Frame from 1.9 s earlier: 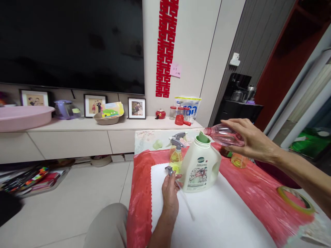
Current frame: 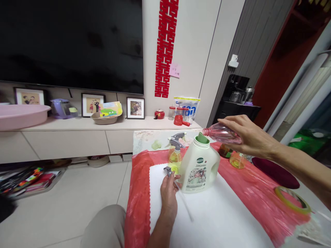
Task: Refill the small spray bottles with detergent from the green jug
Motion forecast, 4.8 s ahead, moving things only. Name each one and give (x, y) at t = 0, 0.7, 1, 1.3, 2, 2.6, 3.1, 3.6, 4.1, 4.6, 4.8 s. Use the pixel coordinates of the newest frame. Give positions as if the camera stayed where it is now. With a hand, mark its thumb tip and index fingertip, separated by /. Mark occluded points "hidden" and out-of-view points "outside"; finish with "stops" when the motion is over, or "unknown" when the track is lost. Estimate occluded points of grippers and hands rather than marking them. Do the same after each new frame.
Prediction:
right hand: (225, 140)/(218, 122) (226, 140)/(218, 120) (226, 140)/(218, 121) (226, 140)/(219, 121) (227, 138)/(218, 120) (228, 138)/(218, 120) (229, 137)/(218, 119) (230, 136)/(218, 119) (232, 136)/(219, 118) stops

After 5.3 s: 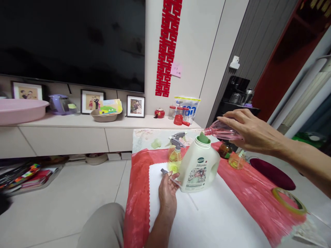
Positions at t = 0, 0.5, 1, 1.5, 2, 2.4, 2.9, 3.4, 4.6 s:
clear pink spray bottle: (225, 129) (224, 129) (222, 128) (220, 128) (220, 127) (223, 130) (221, 166) (220, 201) (207, 201)
gray spray head with peach collar: (165, 172) (166, 173) (166, 173) (166, 173) (165, 173) (165, 172) (162, 170) (154, 168) (179, 174)
left hand: (169, 171)/(171, 172) (170, 171)/(171, 173) (170, 171)/(171, 173) (170, 171)/(171, 173) (169, 172)/(171, 173) (169, 171)/(171, 173) (164, 168)/(166, 167) (157, 166)/(159, 162) (189, 183)/(186, 172)
right hand: (233, 135)/(218, 119) (231, 133)/(218, 119) (231, 131)/(214, 120) (229, 130)/(212, 119) (230, 130)/(212, 120) (226, 138)/(215, 120) unknown

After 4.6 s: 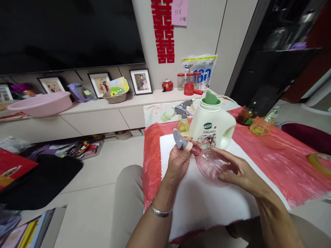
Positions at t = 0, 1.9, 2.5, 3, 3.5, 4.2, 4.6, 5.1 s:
clear pink spray bottle: (215, 165) (201, 158) (200, 156) (202, 159) stops
gray spray head with peach collar: (181, 141) (168, 137) (166, 138) (169, 137) (168, 138) (168, 138) (170, 137) (169, 134)
left hand: (191, 149)/(191, 140) (175, 143)/(178, 138) (175, 143)/(175, 137) (176, 142)/(179, 138) (175, 142)/(178, 138) (176, 143)/(178, 139) (175, 142)/(180, 138) (177, 137)/(183, 135)
right hand: (216, 173)/(210, 148) (206, 174)/(212, 142) (206, 170)/(211, 143) (217, 158)/(207, 148) (211, 171)/(206, 150) (211, 165)/(213, 146) (211, 163)/(208, 149) (215, 164)/(203, 152)

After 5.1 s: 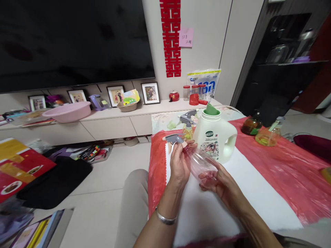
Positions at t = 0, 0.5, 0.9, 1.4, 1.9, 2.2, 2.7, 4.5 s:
clear pink spray bottle: (203, 166) (205, 165) (203, 167) (203, 171) (200, 168) (200, 171) (196, 169) (202, 169)
gray spray head with peach collar: (174, 140) (176, 140) (171, 144) (176, 142) (172, 145) (174, 145) (168, 144) (179, 140)
left hand: (181, 143)/(186, 142) (185, 144)/(184, 139) (179, 142)/(185, 142) (183, 144)/(189, 145) (180, 144)/(185, 148) (182, 146)/(188, 150) (175, 143)/(183, 148) (211, 177)/(195, 151)
right hand: (216, 169)/(207, 159) (212, 178)/(215, 157) (204, 183)/(215, 160) (221, 166)/(204, 161) (205, 181)/(210, 158) (212, 178)/(210, 157) (204, 185)/(208, 158) (218, 171)/(200, 165)

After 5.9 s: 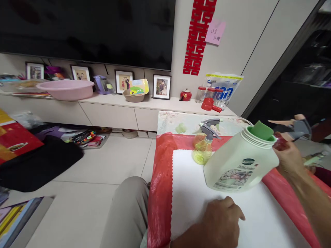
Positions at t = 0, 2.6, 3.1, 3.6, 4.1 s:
gray spray head with green trigger: (318, 158) hidden outside outside hidden
left hand: (240, 228)/(243, 222) (224, 221)/(236, 222) (233, 220)/(245, 220) (272, 218)/(270, 199) outside/(321, 246)

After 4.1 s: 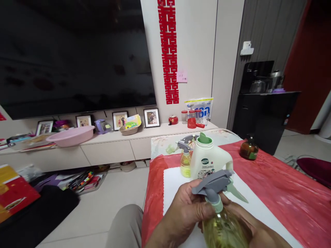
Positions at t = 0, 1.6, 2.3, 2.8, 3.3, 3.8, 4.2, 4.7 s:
round yellow spray bottle: (225, 233) (254, 183) (248, 151) (233, 138) (226, 135) (223, 133) stops
gray spray head with green trigger: (215, 186) (175, 169) (181, 172) stops
left hand: (220, 210)/(223, 195) (176, 172)/(175, 169) (183, 178)/(184, 172) stops
right hand: outside/(201, 202) (258, 192)/(247, 162) (238, 159)/(243, 132) (228, 148)/(226, 124) (225, 144)/(218, 122) (223, 142)/(215, 122) (225, 138)/(215, 122) (229, 137)/(214, 121)

